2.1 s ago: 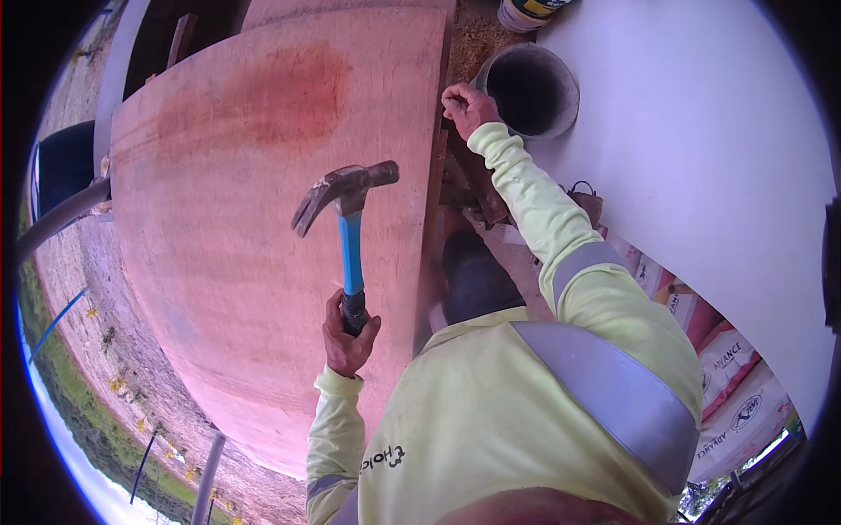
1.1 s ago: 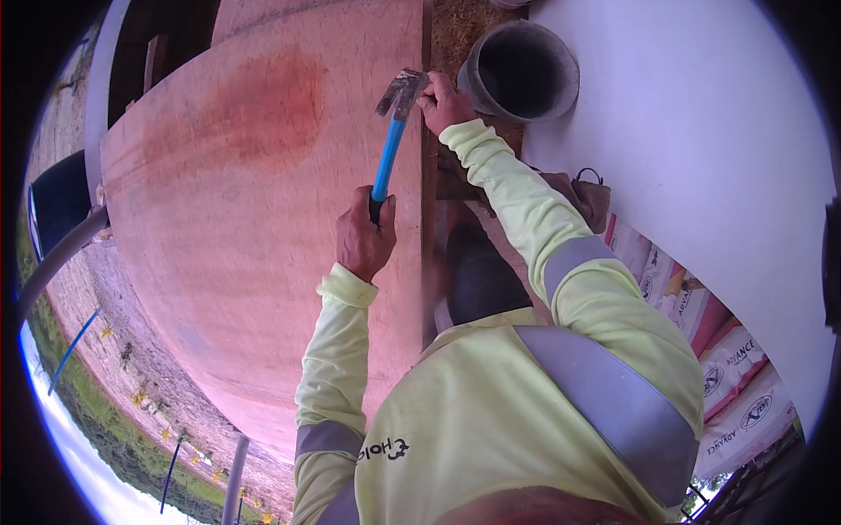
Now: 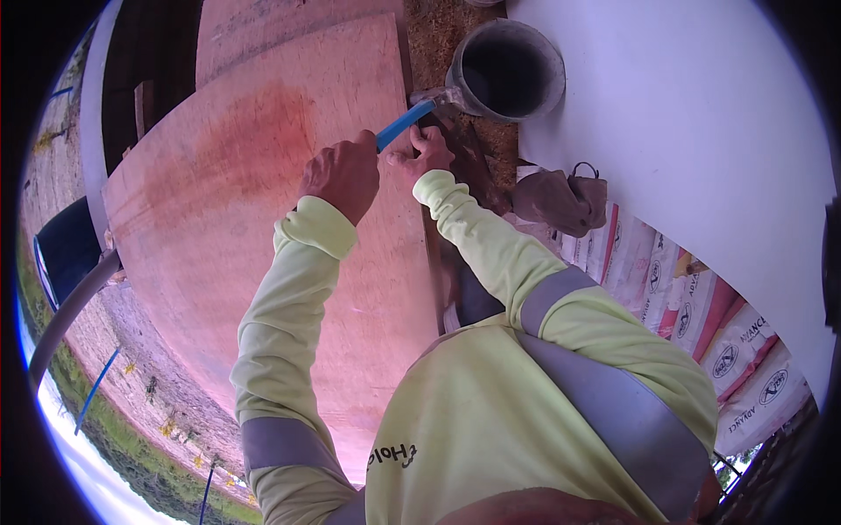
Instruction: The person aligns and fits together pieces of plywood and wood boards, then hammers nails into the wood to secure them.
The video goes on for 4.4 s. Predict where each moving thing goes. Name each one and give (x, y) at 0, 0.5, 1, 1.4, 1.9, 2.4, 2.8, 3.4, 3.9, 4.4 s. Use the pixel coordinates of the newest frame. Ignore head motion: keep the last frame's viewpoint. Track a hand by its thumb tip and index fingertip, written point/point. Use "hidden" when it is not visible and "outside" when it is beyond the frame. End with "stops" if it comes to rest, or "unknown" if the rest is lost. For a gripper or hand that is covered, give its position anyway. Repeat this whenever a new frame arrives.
claw hammer with blue handle: (399, 126) (361, 173) (367, 170) (373, 150) (377, 146) (381, 136) (375, 112) (351, 190) (388, 148) (357, 203)
left hand: (371, 160)/(362, 159) (368, 226)/(357, 227) (371, 220)/(361, 223) (366, 204)/(356, 203) (372, 199)/(361, 197) (384, 188)/(374, 196) (378, 169)/(367, 173) (373, 209)/(361, 216) (380, 192)/(366, 197) (374, 245)/(361, 257)
right hand: (390, 159)/(411, 131) (392, 161)/(410, 130) (399, 153)/(410, 137) (397, 147)/(412, 142) (396, 151)/(411, 147) (408, 149)/(421, 145) (403, 156)/(420, 149) (405, 149)/(422, 144) stops

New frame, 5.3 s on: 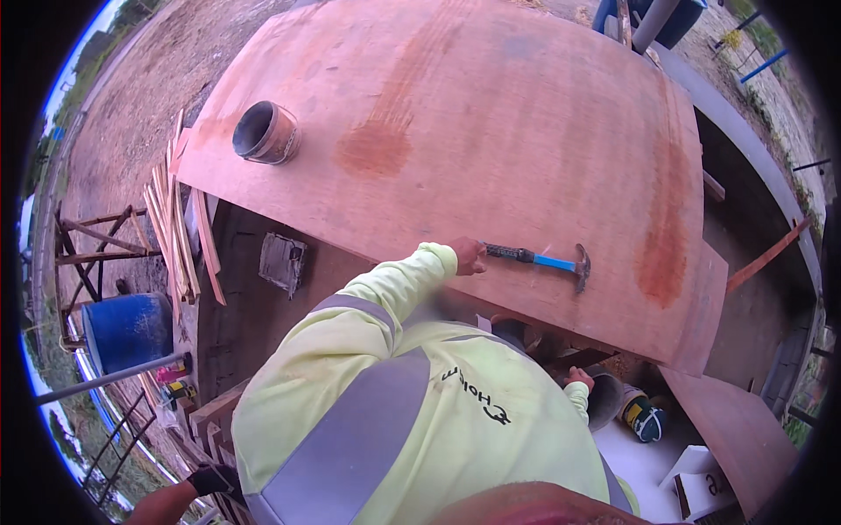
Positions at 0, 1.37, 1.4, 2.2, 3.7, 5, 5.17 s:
claw hammer with blue handle: (543, 260) hidden hidden hidden (432, 191) stops
large stained plywood sheet: (453, 144) (453, 144) (453, 144) (453, 144) (453, 144) (338, 108) (336, 110)
left hand: (480, 270)/(480, 257) (301, 337)/(304, 337) (296, 337)/(298, 337) (252, 319)/(255, 320) (202, 177)/(209, 182) (191, 175)/(199, 185) (191, 176)/(199, 185)
right hand: (573, 366)/(571, 370) (439, 228)/(441, 228) (432, 229)/(434, 229) (335, 225)/(342, 223) (268, 228)/(268, 230) (316, 233)/(321, 245) (320, 233)/(324, 245)

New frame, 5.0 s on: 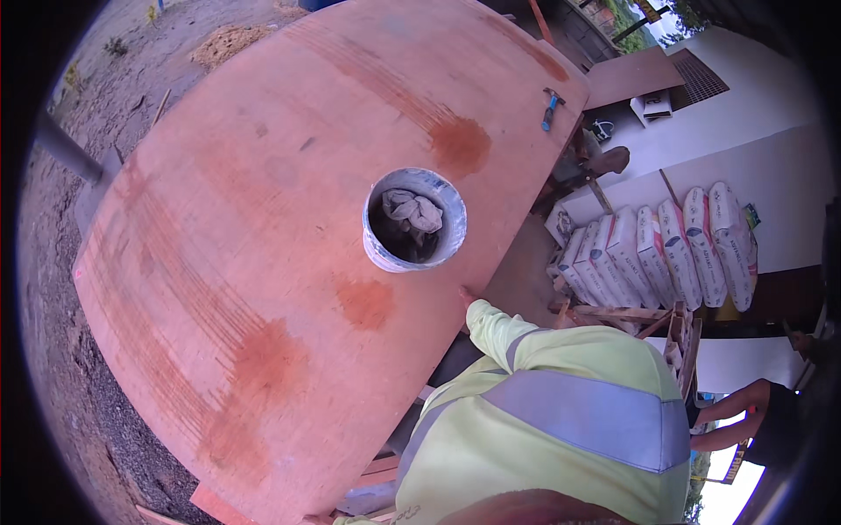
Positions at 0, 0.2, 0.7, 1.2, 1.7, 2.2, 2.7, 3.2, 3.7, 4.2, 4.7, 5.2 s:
large stained plywood sheet: (328, 197) (325, 204) (289, 213) (247, 295) stops
narrow reddish wood strip: (171, 461) (171, 461) (171, 461) (171, 461) (171, 461) (171, 461) (171, 461) (176, 459) (206, 459) (209, 460) (200, 452) (206, 454)
left hand: (305, 504)/(316, 495) (307, 505)/(316, 496) (319, 514)/(324, 500) (346, 489)/(352, 487) (384, 474)/(382, 484) (387, 475)/(384, 485) (320, 521)/(321, 522) (243, 510)/(241, 509) (286, 512)/(284, 509) (290, 514)/(288, 512) (288, 511)/(288, 505) (303, 510)/(299, 502)
right hand: (455, 289)/(460, 295) (451, 289)/(455, 295) (454, 269)/(456, 278) (423, 330)/(419, 320) (270, 466)/(249, 471) (295, 493)/(272, 495) (294, 494)/(273, 493) (290, 494)/(273, 494) (265, 496)/(251, 494) (265, 498)/(252, 494) (245, 484)/(230, 479) (246, 484)/(229, 479)

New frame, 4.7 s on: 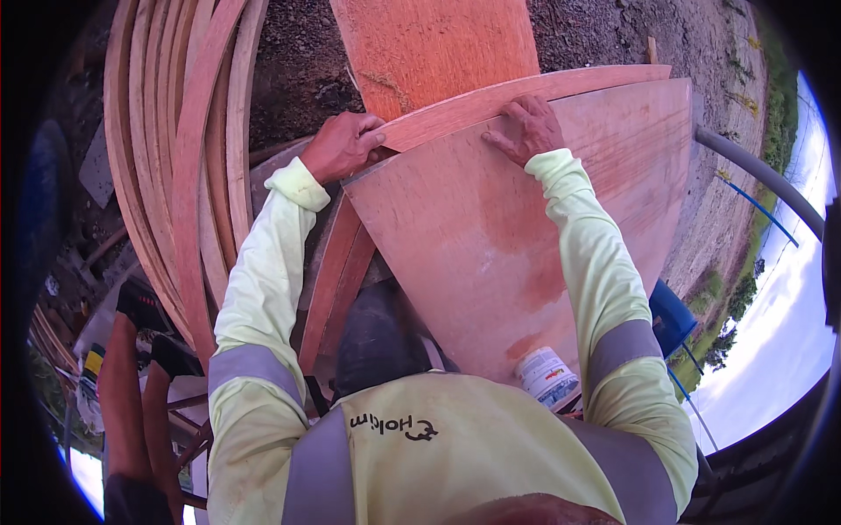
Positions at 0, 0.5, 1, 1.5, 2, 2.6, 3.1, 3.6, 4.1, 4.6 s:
narrow reddish wood strip: (539, 87) (529, 89) (516, 97) (526, 98) (557, 84) (551, 88) (513, 109) (510, 118) (529, 119) (534, 114)
left hand: (382, 137)/(385, 141) (367, 168)/(375, 162) (360, 192)/(356, 162) (370, 184)/(354, 165) (371, 179)/(346, 168) (364, 185)/(344, 177) (370, 182)/(350, 174) (377, 195)/(365, 170) (387, 193)/(382, 167) (376, 188)/(376, 170)
right hand: (487, 130)/(507, 112) (481, 127)/(496, 96) (490, 124)/(500, 91) (501, 121)/(518, 90) (549, 84)/(568, 70) (563, 81)/(578, 71) (557, 87)/(563, 89) (571, 77)/(573, 88) (584, 77)/(584, 89) (567, 90)/(567, 97)

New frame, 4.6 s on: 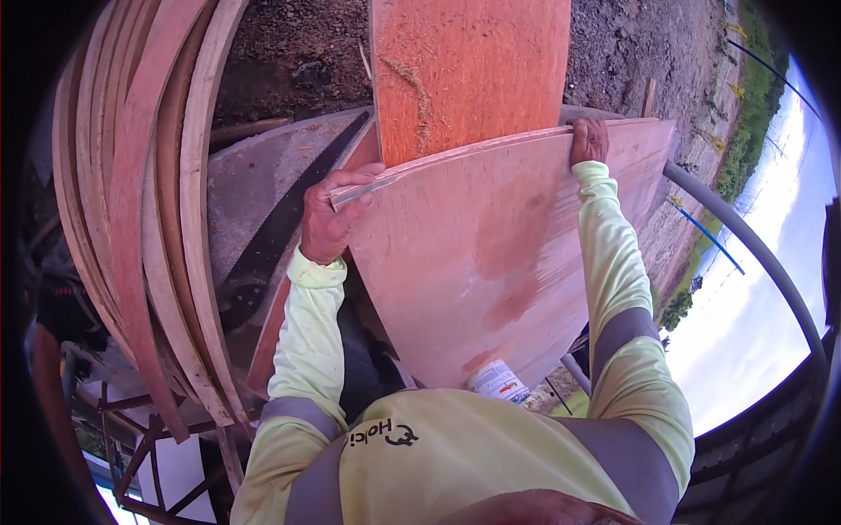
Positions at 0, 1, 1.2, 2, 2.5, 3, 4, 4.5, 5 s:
left hand: (373, 200)/(373, 178) (366, 182)/(350, 162) (373, 178)/(349, 156) (361, 196)/(339, 166) (339, 197)/(325, 164) (338, 183)/(309, 134) (432, 312)/(430, 288) (423, 346)/(423, 326) (420, 395)/(423, 383)
right hand: (578, 120)/(573, 126) (559, 106)/(552, 110) (559, 103)/(551, 106) (546, 105)/(541, 114) (557, 114)/(561, 107) (432, 386)/(431, 383) (480, 365)/(476, 359) (505, 383)/(503, 381) (501, 446)/(503, 448)

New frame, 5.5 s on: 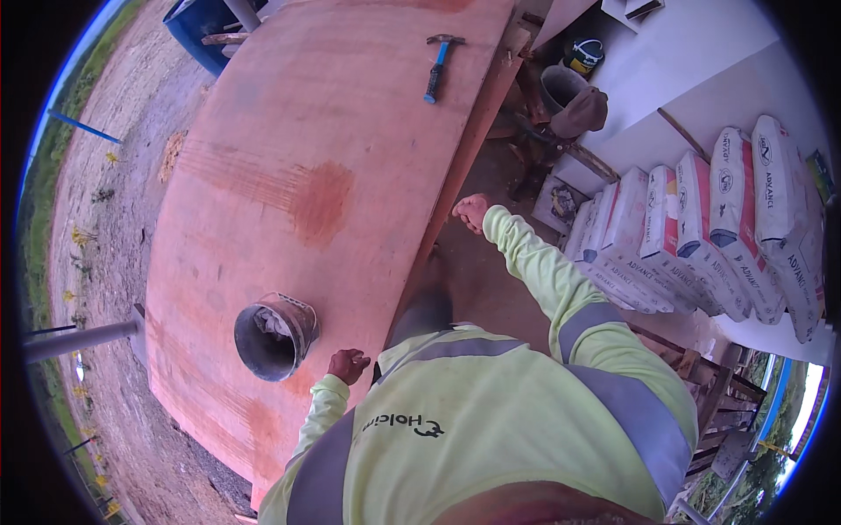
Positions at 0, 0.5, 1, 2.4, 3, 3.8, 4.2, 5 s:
claw hammer with blue handle: (438, 66) (438, 66) (446, 63) (514, 482) outside outside outside outside
left hand: (370, 362)/(363, 355) (375, 255)/(367, 254) (482, 303)/(472, 312) (512, 456)/(521, 452) outside outside outside outside
right hand: (459, 210)/(456, 217) (456, 107)/(468, 111) (432, 85)/(449, 89) (369, 401)/(375, 396) (310, 475)/(302, 469) (313, 497)/(307, 490) stops

